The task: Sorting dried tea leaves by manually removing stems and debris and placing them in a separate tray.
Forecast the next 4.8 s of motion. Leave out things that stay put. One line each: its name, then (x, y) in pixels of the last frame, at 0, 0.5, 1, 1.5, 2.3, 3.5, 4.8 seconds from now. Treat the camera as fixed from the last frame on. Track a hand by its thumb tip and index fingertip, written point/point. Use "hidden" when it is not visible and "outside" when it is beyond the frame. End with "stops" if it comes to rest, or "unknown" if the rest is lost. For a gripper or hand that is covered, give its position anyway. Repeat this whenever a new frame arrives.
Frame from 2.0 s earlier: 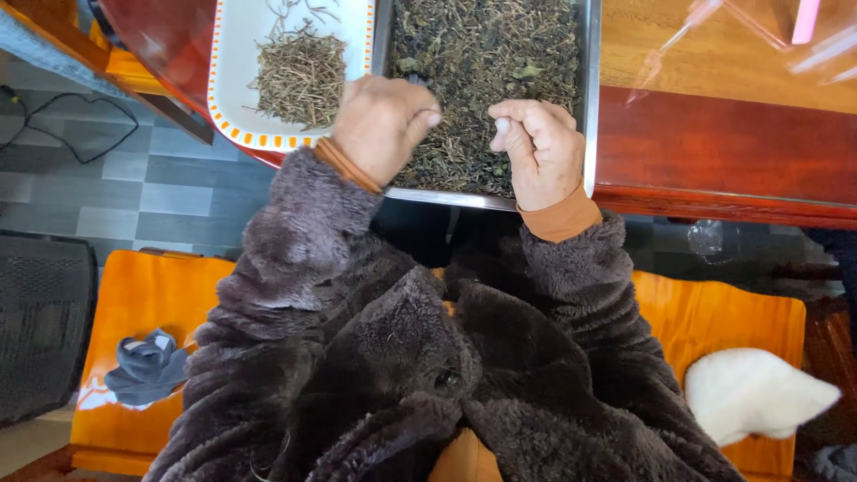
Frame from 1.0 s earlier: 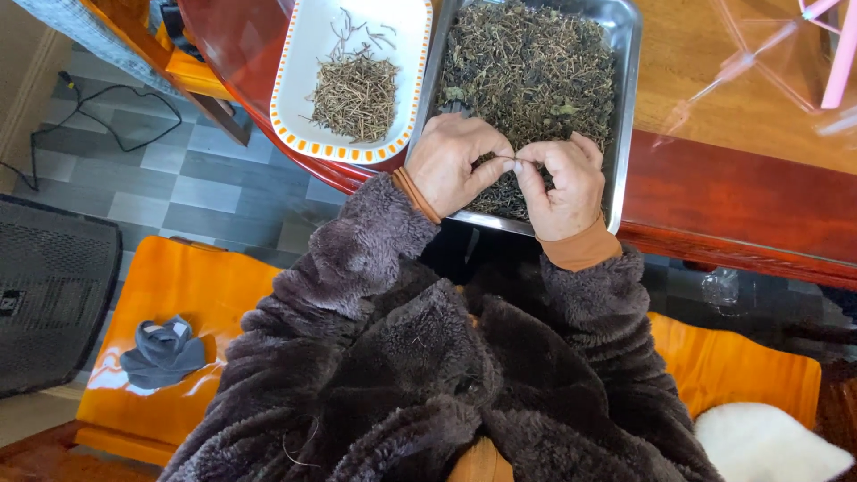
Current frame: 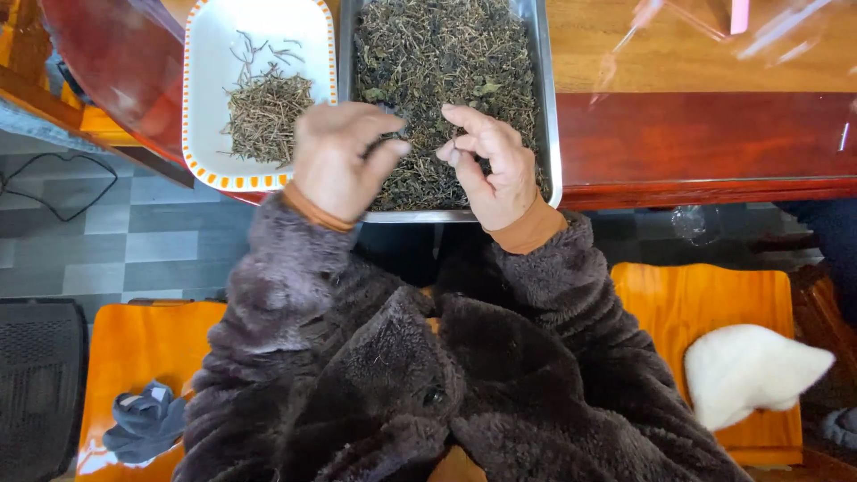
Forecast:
thin brown tea stem: (453, 139) (447, 157) hidden hidden hidden hidden hidden
left hand: (409, 136)/(404, 127) (440, 150)/(437, 150) (280, 101)/(277, 117) (281, 118)/(281, 116) (426, 151)/(425, 138) (428, 156)/(425, 148) (427, 158)/(422, 148)
right hand: (458, 148)/(446, 113) (455, 164)/(454, 115) (444, 171)/(441, 164) (409, 230)/(431, 210) (423, 222)/(434, 213) stops

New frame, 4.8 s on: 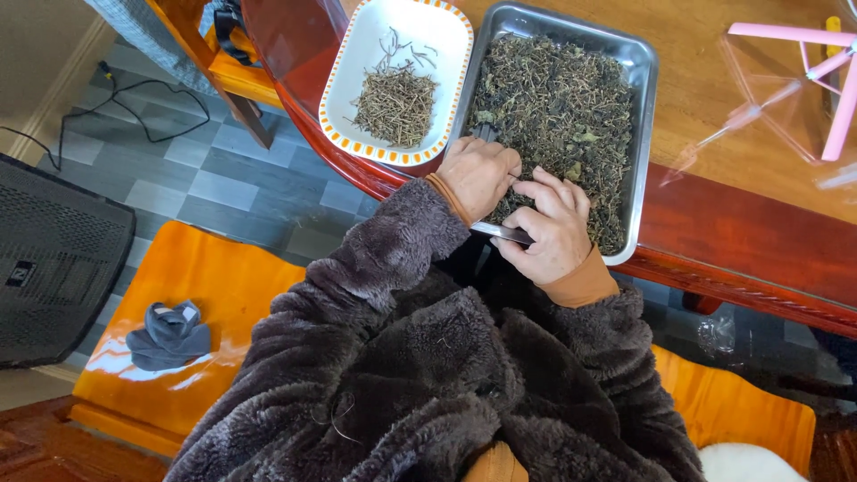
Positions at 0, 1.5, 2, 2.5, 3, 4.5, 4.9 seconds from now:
left hand: (512, 181)/(512, 171) (499, 162)/(501, 161) (502, 169)/(501, 166) (502, 120)/(501, 127) (503, 129)/(523, 121) (533, 129)/(519, 130) (524, 154)/(523, 148)
right hand: (496, 236)/(510, 228) (494, 237)/(508, 200) (496, 242)/(518, 195) (499, 248)/(524, 196) (500, 249)/(524, 199) (504, 248)/(524, 198) (528, 220)/(544, 198)

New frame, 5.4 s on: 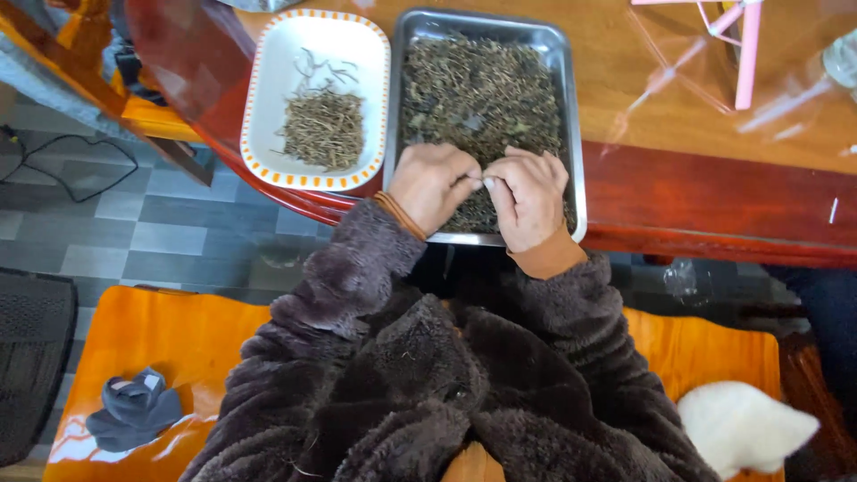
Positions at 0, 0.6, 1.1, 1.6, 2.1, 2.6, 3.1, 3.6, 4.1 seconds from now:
left hand: (476, 181)/(475, 175) (451, 163)/(453, 169) (320, 106)/(321, 107) (486, 136)/(483, 136) (473, 163)/(467, 156) (446, 166)/(456, 153) (465, 163)/(469, 151) (465, 160)/(477, 160) (461, 155)/(472, 152)
right hand: (490, 178)/(485, 179) (498, 188)/(502, 189) (499, 199)/(503, 196) (493, 208)/(501, 204) stops

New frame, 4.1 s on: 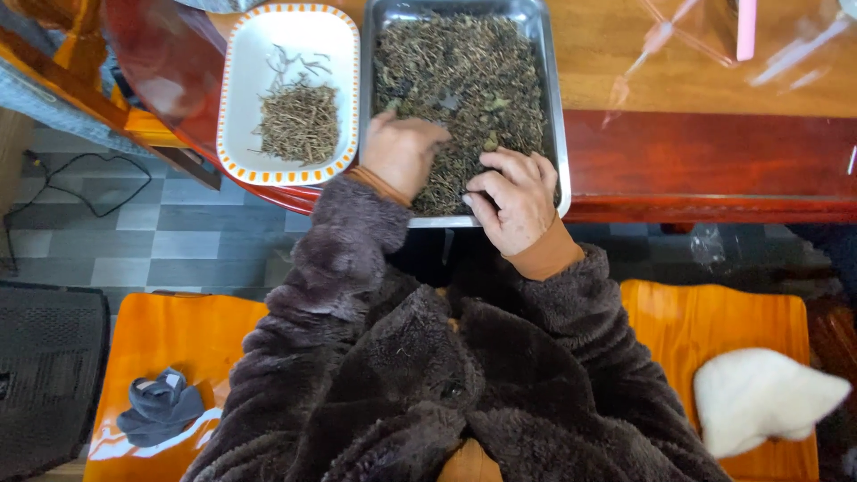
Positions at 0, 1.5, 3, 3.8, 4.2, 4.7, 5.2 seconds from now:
left hand: (437, 139)/(447, 135) (404, 142)/(415, 131) (414, 143)/(402, 127) (421, 133)/(417, 124) (422, 154)/(419, 152) (411, 148)/(409, 148) (426, 150)/(418, 144)
right hand: (467, 196)/(473, 192) (483, 142)/(481, 146) (487, 156)/(480, 145) (480, 161)/(478, 155) (475, 164)/(478, 160) (482, 159)/(487, 160) (486, 155)/(481, 155)

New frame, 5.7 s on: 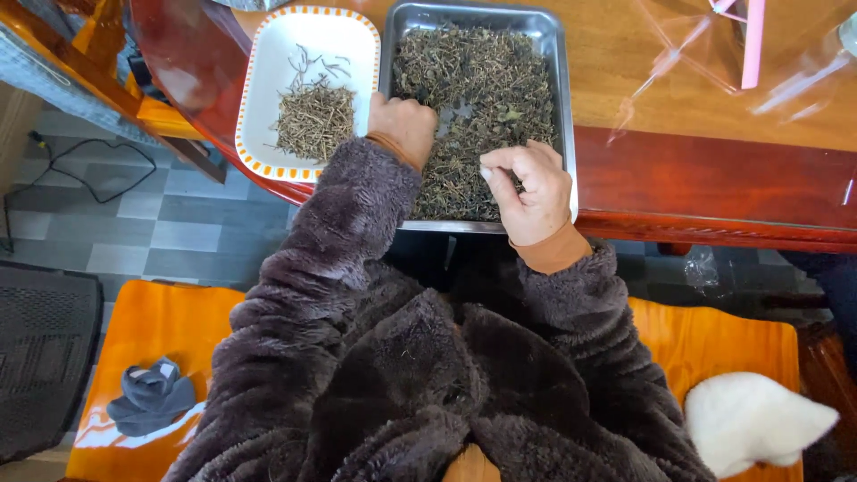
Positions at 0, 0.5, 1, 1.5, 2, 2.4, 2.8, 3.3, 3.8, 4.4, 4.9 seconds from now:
left hand: (430, 130)/(423, 137) (443, 136)/(438, 135) (440, 144)/(445, 140) (460, 158)/(460, 130) (463, 169)/(469, 144) (460, 158)/(472, 139) (459, 161)/(471, 135) (459, 148)/(461, 152) (323, 114)/(317, 129) (443, 182)/(444, 164) (433, 154)/(427, 157)
right hand: (486, 167)/(484, 162) (449, 127)/(464, 132) (408, 113)/(394, 88) (470, 152)/(462, 147) (471, 158)/(477, 159) (492, 137)/(480, 152) (494, 142)/(480, 150) (493, 144)/(486, 153) (522, 187)/(522, 195) (516, 199)/(518, 204) (515, 200)/(516, 202)

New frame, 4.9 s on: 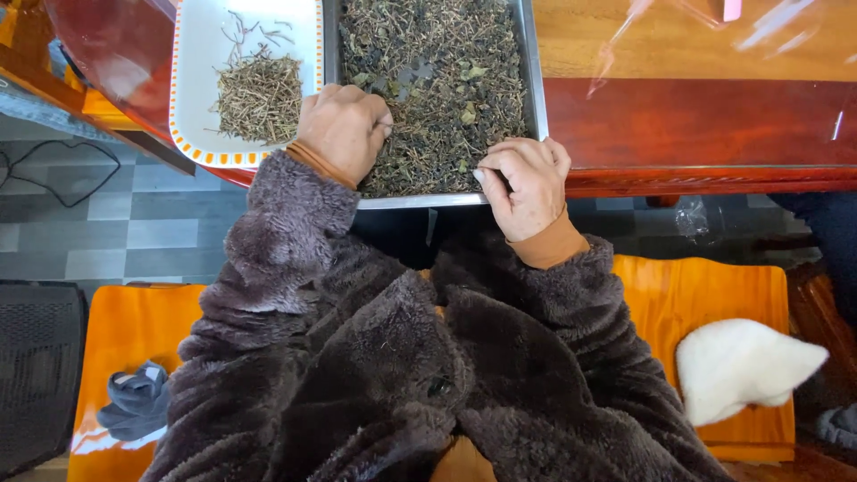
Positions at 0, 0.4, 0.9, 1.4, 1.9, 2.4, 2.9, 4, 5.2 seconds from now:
thin brown tea stem: hidden (390, 123) (436, 135) hidden hidden hidden hidden hidden hidden
left hand: (390, 125)/(384, 129) (387, 125)/(387, 125) (425, 144)/(424, 136) (365, 67)/(368, 85) (395, 74)/(384, 69) (401, 98)/(380, 87) (442, 93)/(411, 89) (408, 139)/(415, 115) (331, 110)/(335, 91)
right hand: (480, 168)/(483, 170) (478, 164)/(481, 161) (439, 136)/(443, 134) (465, 136)/(463, 142) (470, 148)/(466, 150) (468, 149)/(466, 149) (468, 149)/(464, 149) (437, 141)/(437, 142) (445, 136)/(450, 125)

